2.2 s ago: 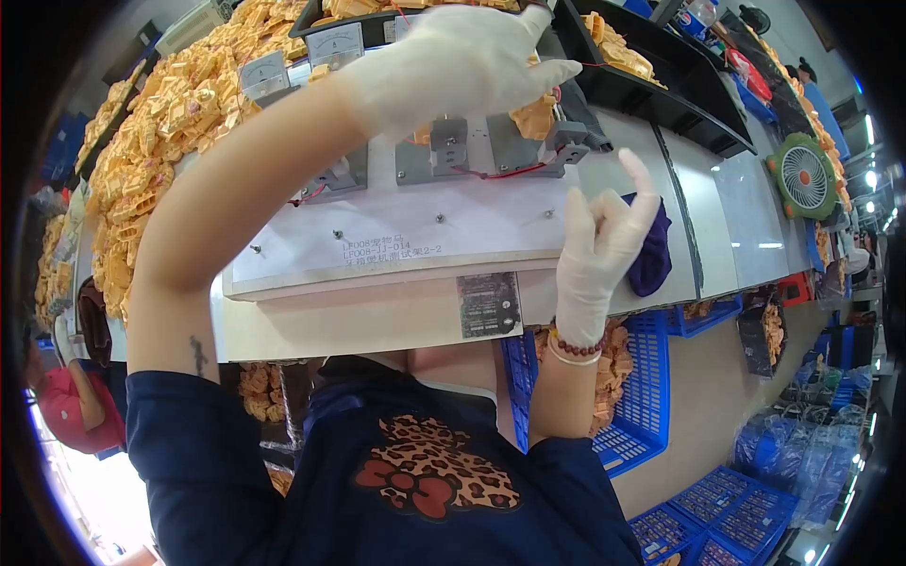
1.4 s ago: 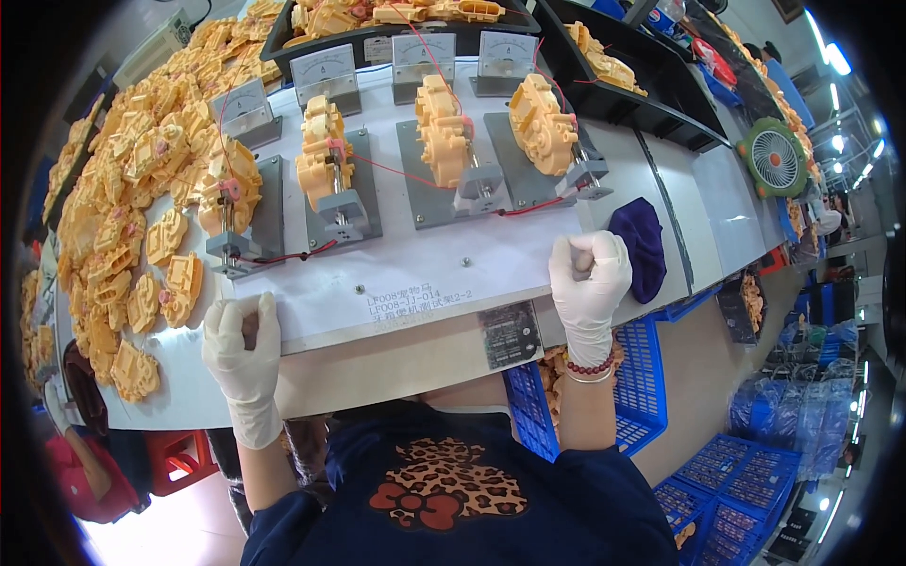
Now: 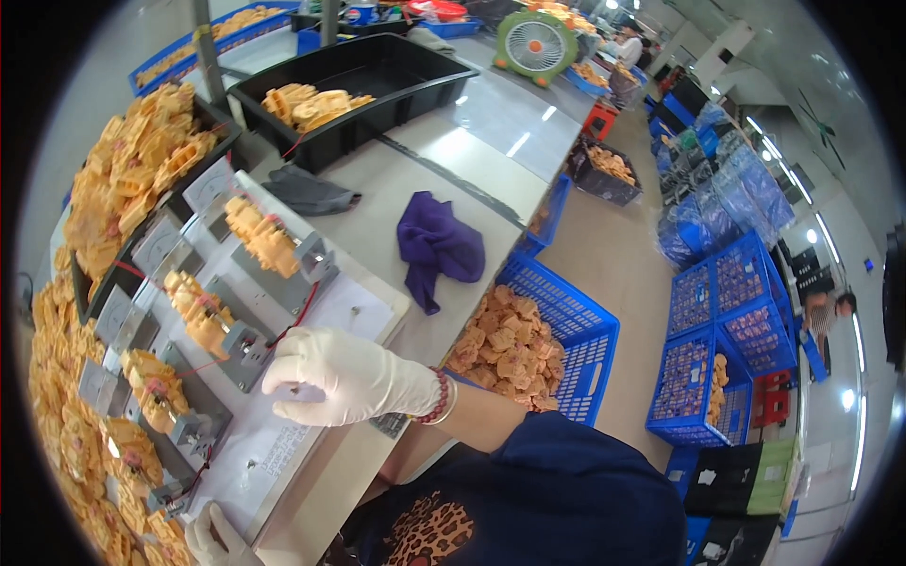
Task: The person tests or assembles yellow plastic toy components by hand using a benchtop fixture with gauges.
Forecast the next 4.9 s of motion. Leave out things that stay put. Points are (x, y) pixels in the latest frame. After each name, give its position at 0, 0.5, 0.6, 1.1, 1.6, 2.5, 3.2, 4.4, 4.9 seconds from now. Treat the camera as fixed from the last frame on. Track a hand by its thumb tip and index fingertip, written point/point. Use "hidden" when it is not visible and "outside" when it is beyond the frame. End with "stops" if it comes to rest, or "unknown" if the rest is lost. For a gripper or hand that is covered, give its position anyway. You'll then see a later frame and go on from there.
right hand: (284, 408)/(282, 391) (294, 391)/(282, 368) (294, 389)/(282, 370) (299, 387)/(285, 374) (370, 371)/(291, 305) (444, 269)/(389, 295) (386, 239)/(410, 287) (462, 227)/(319, 214) (461, 222)/(341, 208)

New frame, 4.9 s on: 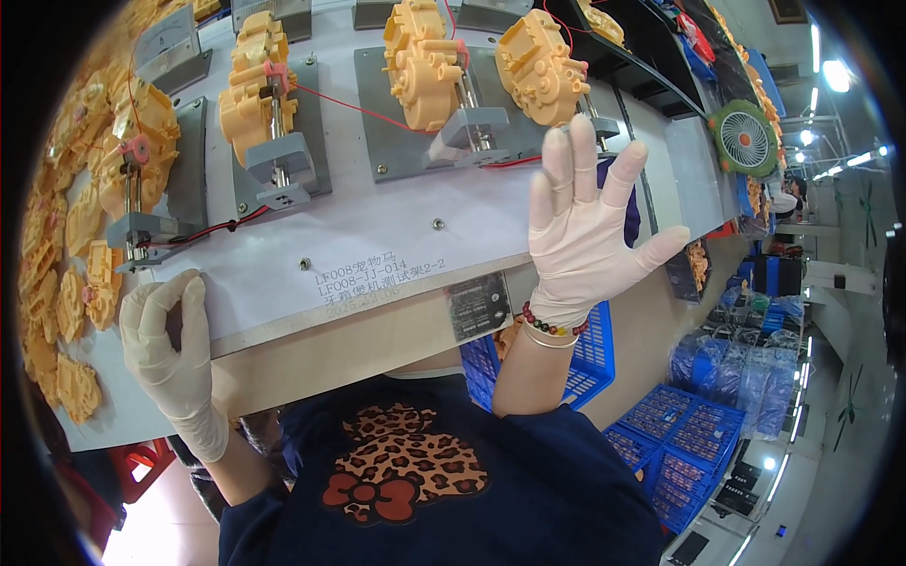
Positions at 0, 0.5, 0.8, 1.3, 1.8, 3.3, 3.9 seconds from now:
right hand: (691, 234)/(638, 129) (669, 211)/(629, 252) (679, 219)/(663, 204) (679, 231)/(669, 184) (681, 234)/(662, 193) (686, 258)/(678, 191) (655, 252)/(650, 213)

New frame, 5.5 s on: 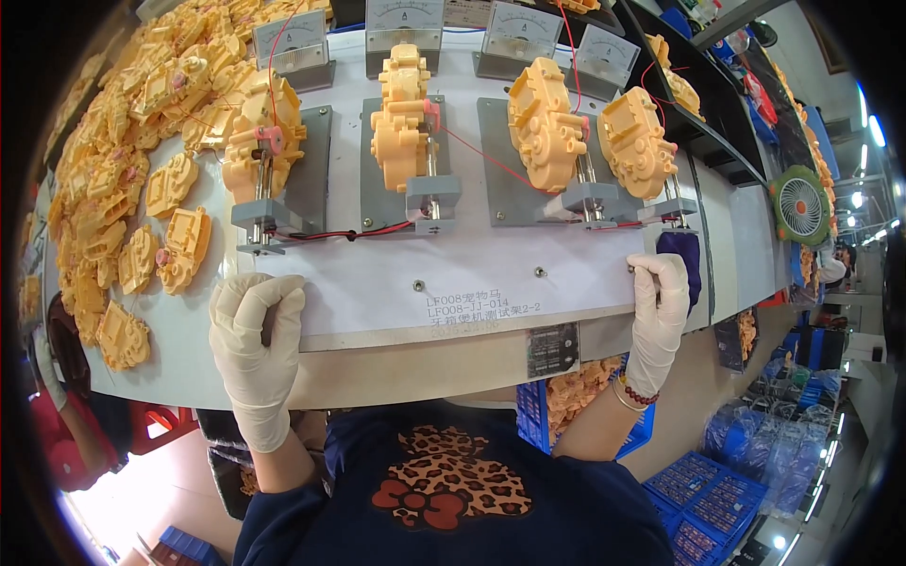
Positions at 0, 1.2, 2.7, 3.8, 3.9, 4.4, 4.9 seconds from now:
left hand: (297, 294)/(288, 284) (429, 281)/(422, 265) (288, 277)/(278, 278) stops
right hand: (635, 266)/(635, 262) (532, 281)/(542, 262) (701, 265)/(641, 198) (691, 286)/(619, 225) (691, 284)/(621, 224) (688, 284)/(686, 259) (691, 275)/(682, 222)

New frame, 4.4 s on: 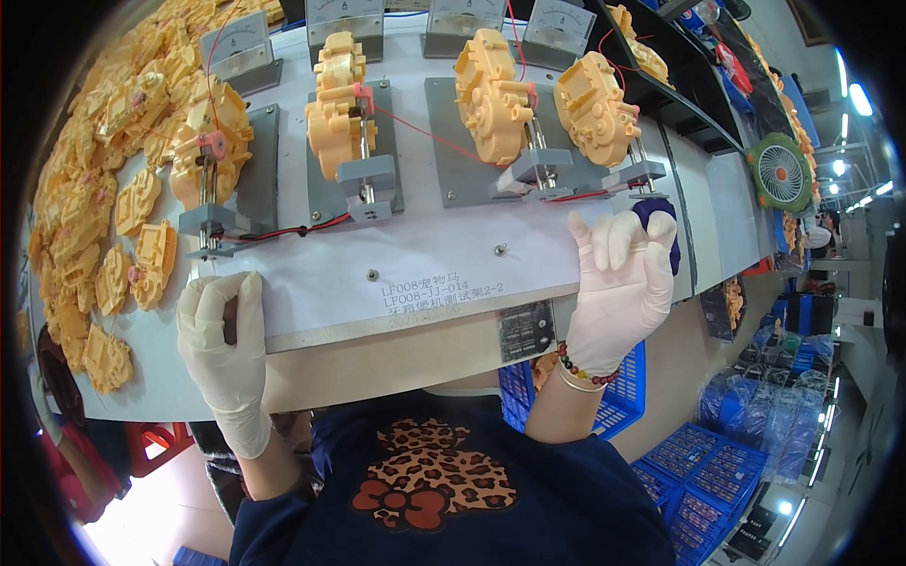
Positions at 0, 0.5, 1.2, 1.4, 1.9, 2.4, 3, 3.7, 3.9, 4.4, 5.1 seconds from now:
right hand: (664, 253)/(660, 226) (667, 243)/(655, 189) (665, 246)/(659, 191) (665, 245)/(659, 193) (645, 228)/(656, 201) (653, 234)/(652, 206) (658, 236)/(652, 205) (519, 247)/(522, 234) (513, 254)/(516, 240) stops

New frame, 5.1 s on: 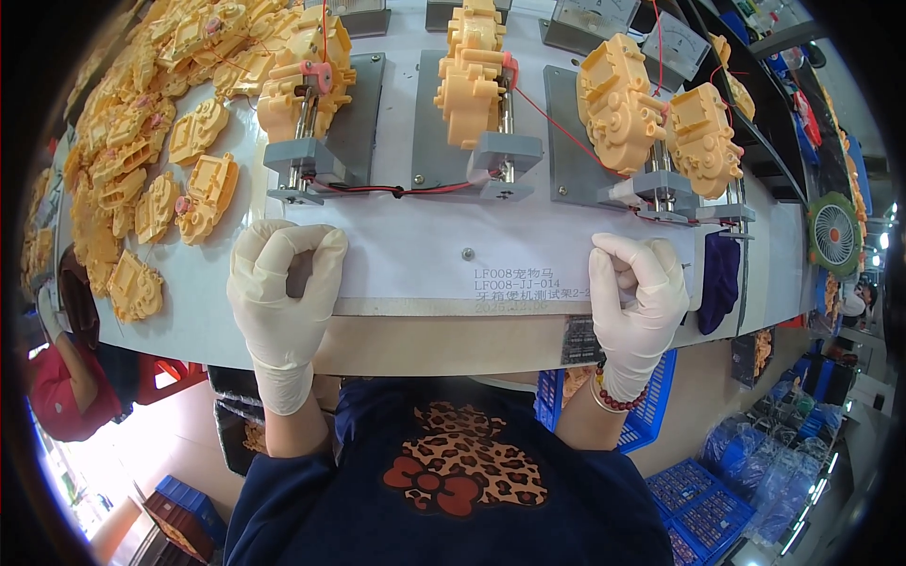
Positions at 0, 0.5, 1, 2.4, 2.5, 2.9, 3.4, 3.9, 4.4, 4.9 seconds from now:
left hand: (332, 241)/(321, 240) (329, 246)/(319, 247) (455, 248)/(453, 235) (341, 247)/(334, 247) (343, 251)/(334, 246) (340, 249)/(329, 240) (347, 254)/(334, 229) (343, 250)/(339, 241) (344, 80)/(328, 77) outside
right hand: (596, 256)/(601, 243) (594, 256)/(600, 252) (671, 264)/(685, 253) unknown

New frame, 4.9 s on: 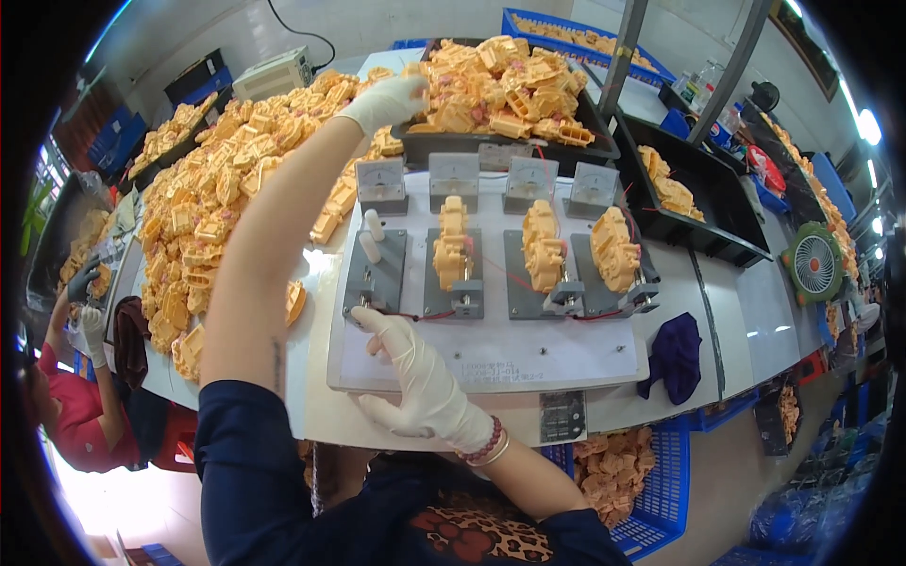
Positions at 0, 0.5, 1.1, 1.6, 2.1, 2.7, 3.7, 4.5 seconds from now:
yellow plastic gearbox with pink cam: (452, 243) (452, 243) (452, 243) (452, 243) (452, 243) (452, 243) (509, 73) hidden
left hand: (438, 100)/(436, 89) (349, 164)/(369, 155) (400, 341)/(405, 329) (402, 345)/(406, 334) (402, 346)/(405, 334) (402, 348)/(406, 337) (522, 65)/(515, 63) (406, 367)/(410, 353)
right hand: (371, 392)/(368, 309) (474, 366)/(480, 333) (472, 363)/(474, 345) (470, 363)/(474, 353) (469, 356)/(475, 345) (470, 363)/(472, 353) (460, 387)/(466, 324) (564, 349)/(568, 333)

